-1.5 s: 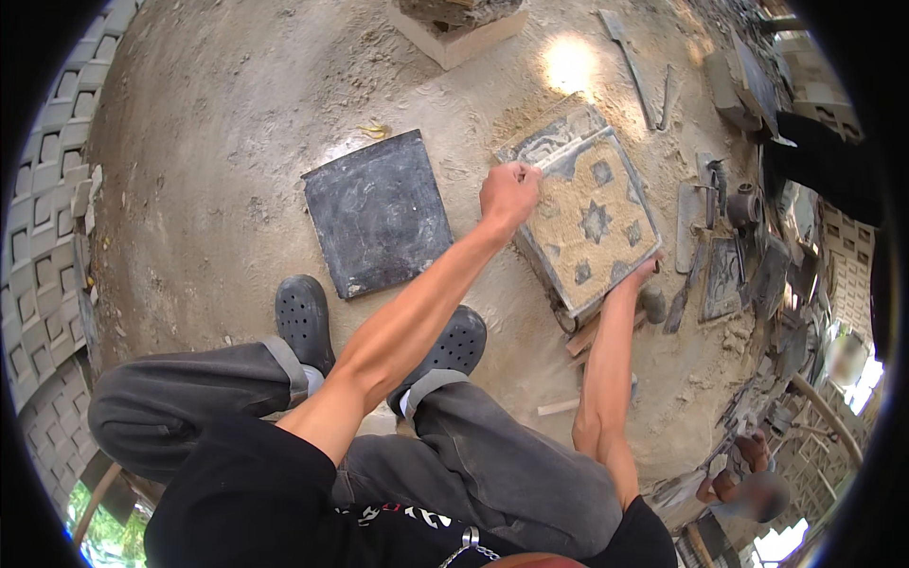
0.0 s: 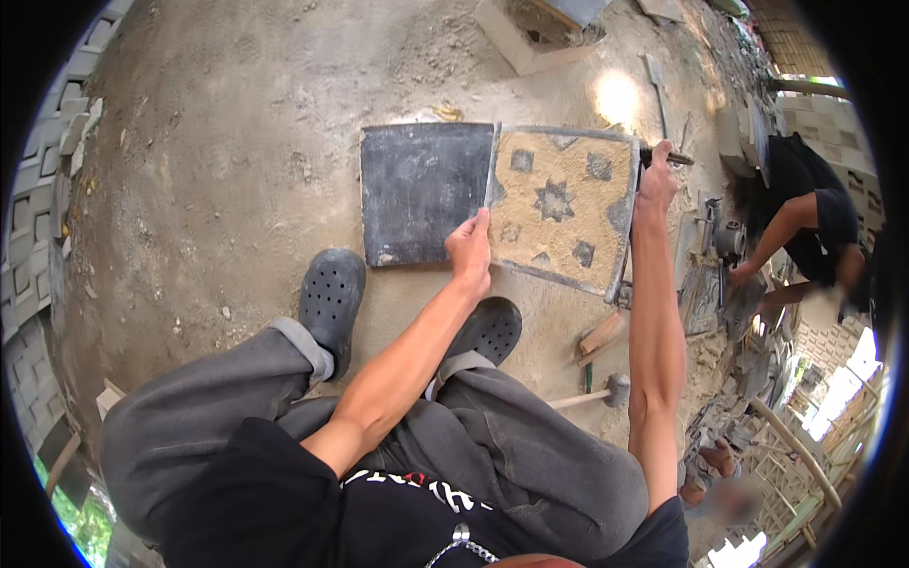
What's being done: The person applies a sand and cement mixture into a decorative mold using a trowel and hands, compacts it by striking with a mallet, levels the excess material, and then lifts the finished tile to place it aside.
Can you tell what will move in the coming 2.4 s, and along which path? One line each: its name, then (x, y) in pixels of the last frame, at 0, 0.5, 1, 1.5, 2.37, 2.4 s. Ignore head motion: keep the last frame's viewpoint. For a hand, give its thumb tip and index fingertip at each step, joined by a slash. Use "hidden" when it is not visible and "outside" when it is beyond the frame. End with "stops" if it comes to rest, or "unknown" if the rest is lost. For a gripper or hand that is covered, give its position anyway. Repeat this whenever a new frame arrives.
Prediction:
square metal tile mold with ring handles, filled with sand mix: (561, 206) (541, 202) (526, 183) (556, 201) (563, 196) (565, 193)
left hand: (482, 213)/(492, 220) (556, 128)/(534, 96) (603, 255)/(608, 186) (635, 331)/(623, 309) (638, 301)/(616, 313) (639, 302)/(617, 313)
right hand: (665, 143)/(641, 155) (634, 120)/(624, 141) (599, 108)/(611, 132) (634, 136)/(612, 126) (621, 102)/(589, 104) (622, 102)/(591, 103)

